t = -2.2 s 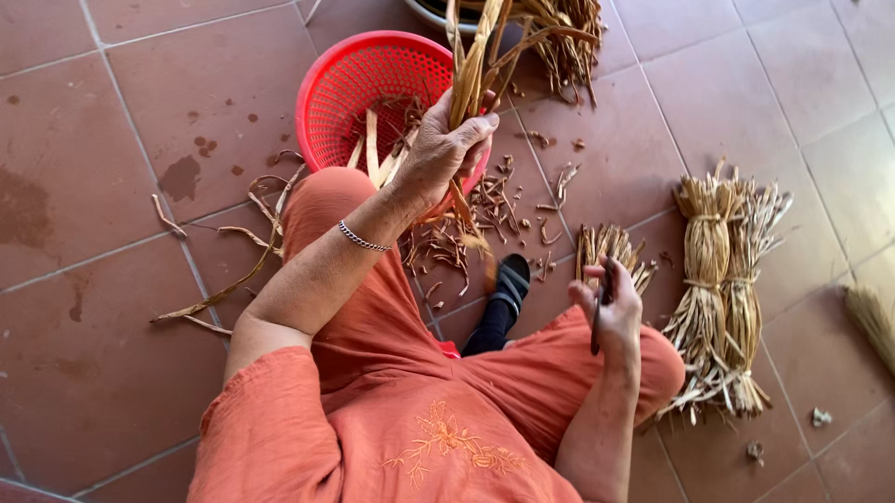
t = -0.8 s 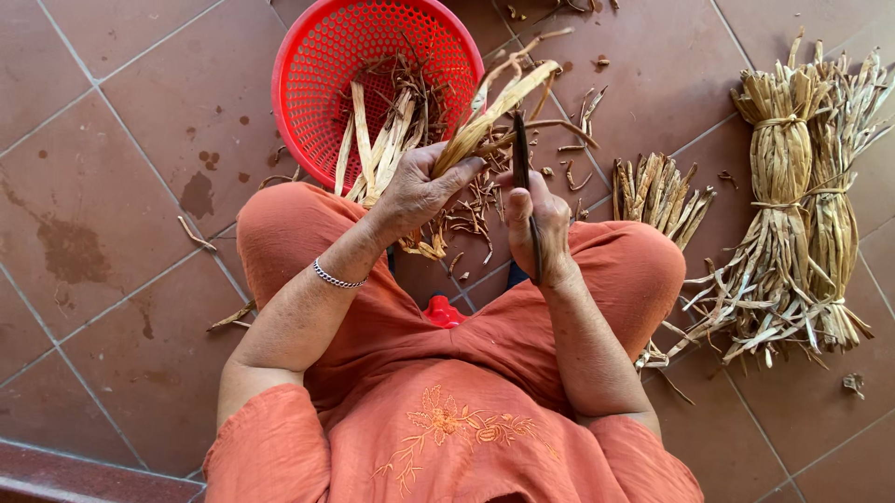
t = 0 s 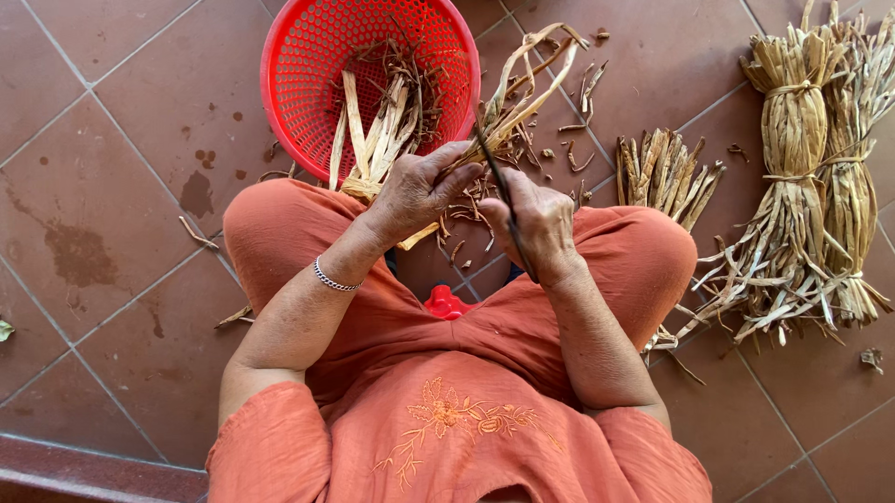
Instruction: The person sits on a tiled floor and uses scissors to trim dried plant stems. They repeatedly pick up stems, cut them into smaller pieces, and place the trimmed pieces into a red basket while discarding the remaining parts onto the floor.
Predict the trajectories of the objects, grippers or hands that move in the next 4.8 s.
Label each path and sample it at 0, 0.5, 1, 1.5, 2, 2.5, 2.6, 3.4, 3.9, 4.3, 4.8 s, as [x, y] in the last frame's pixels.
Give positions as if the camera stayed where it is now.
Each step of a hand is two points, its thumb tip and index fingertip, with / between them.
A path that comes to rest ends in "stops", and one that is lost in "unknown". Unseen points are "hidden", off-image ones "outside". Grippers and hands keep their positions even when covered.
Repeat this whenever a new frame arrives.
black metal scissors: [506, 200] [575, 177] [586, 181] [566, 206] [593, 177] [589, 178] [585, 177] [573, 179] [528, 182] [595, 160] [620, 166]
bunch of dried plant stems: [468, 156] [468, 164] [474, 178] [471, 184] [464, 172] [424, 152] [418, 145] [397, 112] [424, 153] [440, 191] [410, 155]
left hand: [475, 172]/[476, 144] [459, 187]/[465, 155] [468, 196]/[476, 163] [462, 199]/[475, 169] [456, 190]/[470, 156] [441, 164]/[447, 138] [435, 158]/[443, 135] [416, 118]/[433, 117] [436, 169]/[458, 179] [440, 213]/[455, 225] [438, 180]/[449, 157]
right hand: [484, 197]/[500, 167] [561, 178]/[551, 155] [578, 177]/[558, 174] [541, 199]/[555, 177] [584, 169]/[571, 165] [579, 170]/[566, 168] [575, 172]/[565, 169] [570, 175]/[544, 177] [559, 171]/[497, 169] [654, 156]/[560, 144] [634, 152]/[591, 155]

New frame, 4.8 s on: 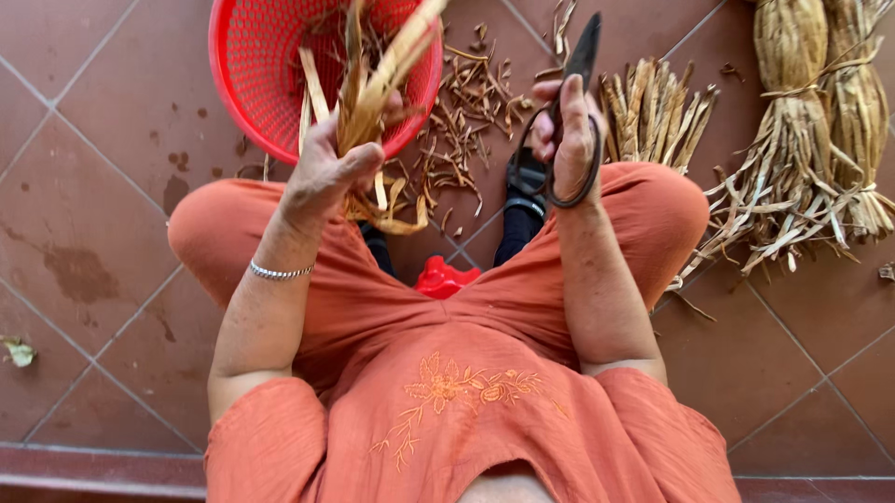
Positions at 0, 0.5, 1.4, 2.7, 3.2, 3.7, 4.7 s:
black metal scissors: [571, 105] [475, 142] [517, 74] [663, 268] [638, 259] [617, 309] [522, 134]
bunch of dried plant stems: [359, 126] [382, 96] [488, 31] [658, 224] [659, 205] [649, 186] hidden
left hand: [384, 146]/[394, 122] [393, 84]/[420, 82] [354, 75]/[386, 49] [462, 87]/[472, 80] [465, 41]/[476, 33] [267, 107]/[269, 98] [316, 106]/[282, 81]
right hand: [580, 87]/[543, 97] [429, 169]/[451, 126] [503, 60]/[519, 38] [682, 243]/[682, 260] [685, 241]/[670, 249] [658, 260]/[618, 262] [509, 129]/[512, 118]

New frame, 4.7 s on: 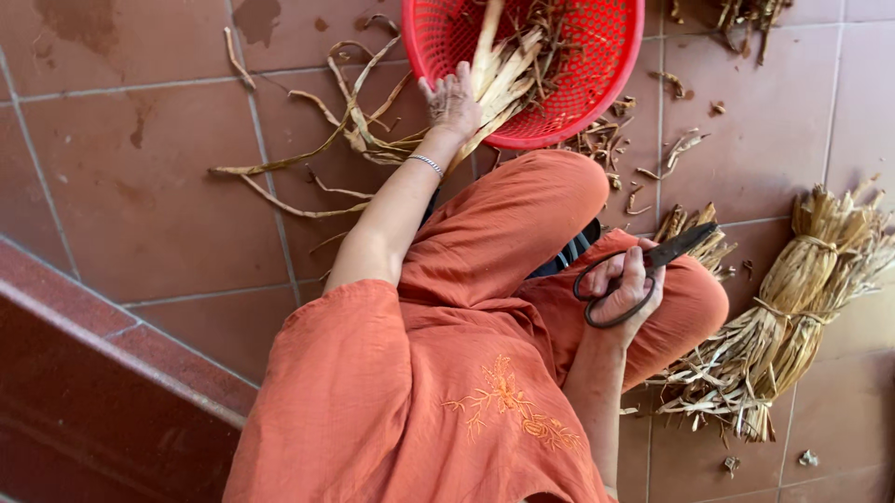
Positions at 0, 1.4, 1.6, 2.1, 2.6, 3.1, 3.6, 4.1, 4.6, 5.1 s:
black metal scissors: [643, 263] [626, 261] [608, 252] [601, 233] [597, 241] [600, 246] [568, 255] [600, 246] [598, 246] [591, 247]
bunch of dried plant stems: [454, 112] [589, 220] [596, 215] [612, 189] [576, 207] [576, 212] [562, 198] [557, 185] [551, 191] [550, 195]
left hand: [475, 89]/[465, 44] [523, 243]/[551, 206] [592, 262]/[614, 177] [637, 199]/[642, 172] [605, 209]/[604, 185] [602, 236]/[613, 202] [642, 206]/[649, 193] [617, 199]/[635, 173] [602, 206]/[618, 186] [599, 211]/[616, 196]
right hand: [639, 253]/[642, 244] [604, 230]/[640, 218] [588, 229]/[625, 214] [579, 216]/[605, 199] [566, 223]/[596, 221] [565, 226]/[604, 227] [543, 230]/[572, 226] [585, 233]/[590, 213] [606, 234]/[588, 210] [603, 243]/[568, 228]

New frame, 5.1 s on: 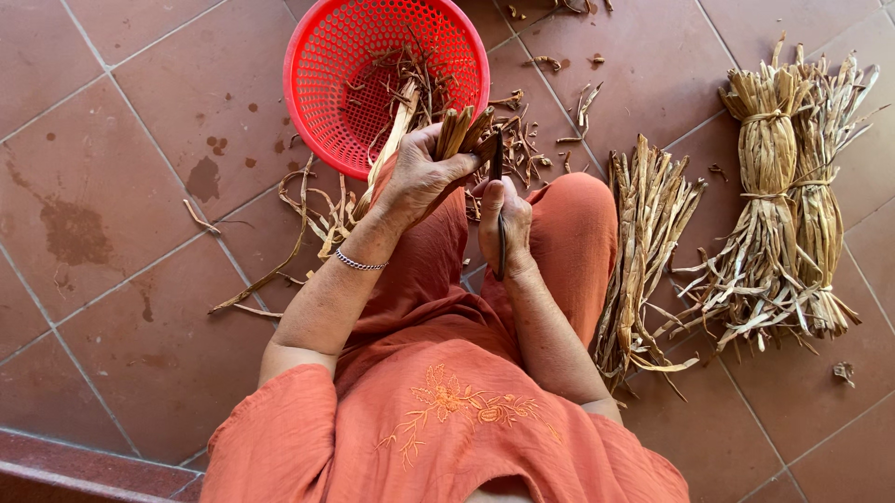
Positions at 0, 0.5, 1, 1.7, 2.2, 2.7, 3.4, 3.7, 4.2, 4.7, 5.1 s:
black metal scissors: [499, 193] [521, 182] [507, 192] [511, 188] [502, 188] [497, 193] [505, 196] [532, 188] [496, 184] [495, 186] [491, 194]
bunch of dried plant stems: [436, 168] [438, 168] [442, 177] [444, 181] [436, 209] stops
left hand: [476, 157]/[482, 139] [476, 156]/[480, 142] [480, 152]/[483, 148] [481, 160]/[482, 156] [469, 153]/[481, 140] [468, 150]/[473, 148] [480, 159]/[486, 163] [473, 156]/[484, 149] [469, 143]/[477, 130] [469, 144]/[477, 137] [477, 158]/[477, 160]
right hand: [496, 181]/[481, 191] [517, 175]/[495, 175] [494, 179]/[496, 167] [512, 178]/[498, 191] [487, 182]/[488, 177] [485, 187]/[483, 175] [497, 184]/[493, 186] [533, 181]/[508, 183] [482, 181]/[483, 178] [493, 179]/[473, 190] [481, 183]/[477, 177]

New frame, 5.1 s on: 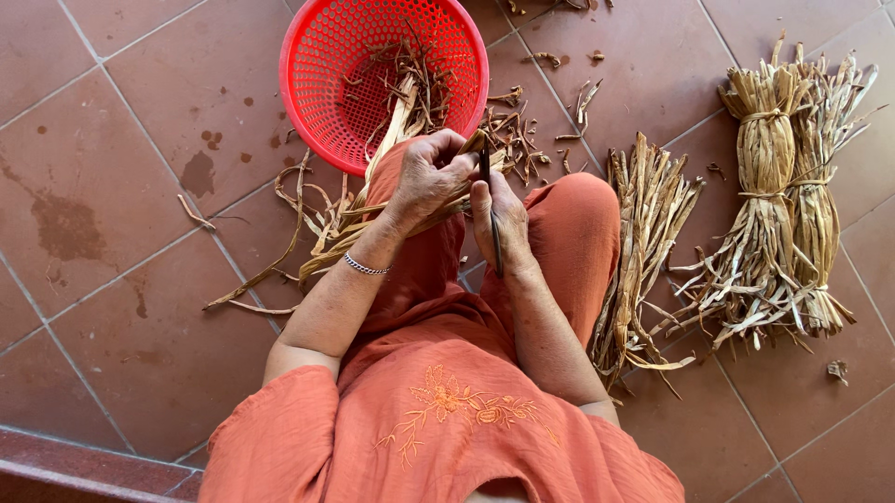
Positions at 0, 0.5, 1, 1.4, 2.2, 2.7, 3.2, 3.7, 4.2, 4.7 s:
black metal scissors: [488, 193] [490, 193] [494, 196] [535, 185] [524, 183] [516, 188] [504, 191] [539, 177] [550, 180] [576, 174]
bunch of dried plant stems: [434, 210] [436, 210] [434, 209] [434, 202] [451, 177] [440, 219] [426, 227] [441, 175] [418, 171] [427, 168]
left hand: [474, 156]/[474, 157] [471, 153]/[473, 157] [473, 158]/[477, 164] [486, 196]/[477, 156] [466, 193]/[467, 187] [470, 184]/[466, 212] [481, 170]/[456, 214] [454, 219]/[481, 208] [273, 113]/[300, 107] [274, 118]/[287, 122]
right hand: [478, 182]/[474, 175] [482, 182]/[480, 183] [485, 183]/[483, 180] [565, 173]/[518, 180] [496, 185]/[500, 170] [478, 196]/[481, 180] [475, 205]/[479, 196] [521, 170]/[518, 162] [533, 183]/[533, 171] [572, 184]/[564, 175]

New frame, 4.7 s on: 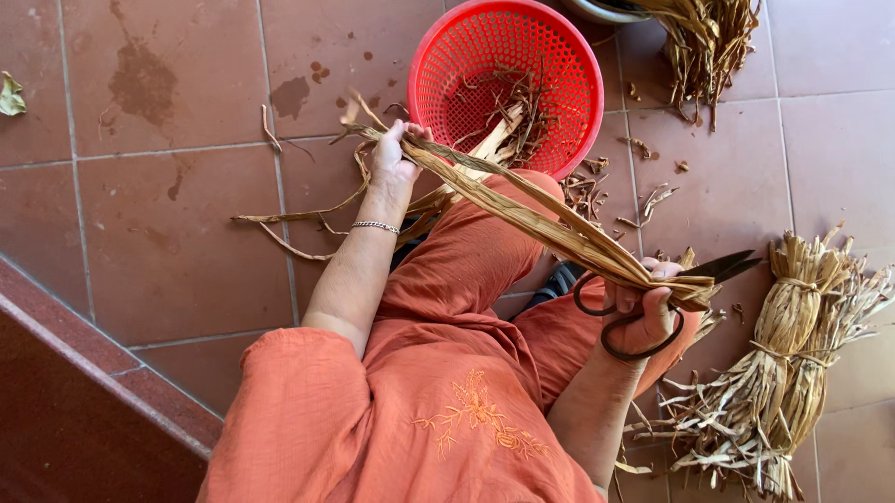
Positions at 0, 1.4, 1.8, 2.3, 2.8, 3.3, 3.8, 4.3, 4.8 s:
black metal scissors: [664, 286] [631, 271] [608, 254] [610, 259] [609, 277] [631, 278] [585, 253] [601, 257] [600, 261]
bunch of dried plant stems: [524, 212] [422, 160] [443, 212] [439, 208] [444, 227] [434, 212] [434, 208] [430, 212] [429, 215]
left hand: [402, 98]/[412, 107] [485, 138]/[498, 125] [520, 210]/[535, 187] [508, 214]/[527, 202] [504, 244]/[525, 234] [498, 210]/[511, 205] [483, 202]/[496, 205] [482, 209]/[494, 216] [486, 218]/[469, 230]
right hand: [658, 294]/[651, 282] [632, 259]/[622, 236] [609, 242]/[595, 220] [630, 257]/[593, 233] [611, 286]/[586, 238] [657, 290]/[605, 251] [629, 261]/[558, 230] [633, 265]/[569, 242] [631, 269]/[572, 241]

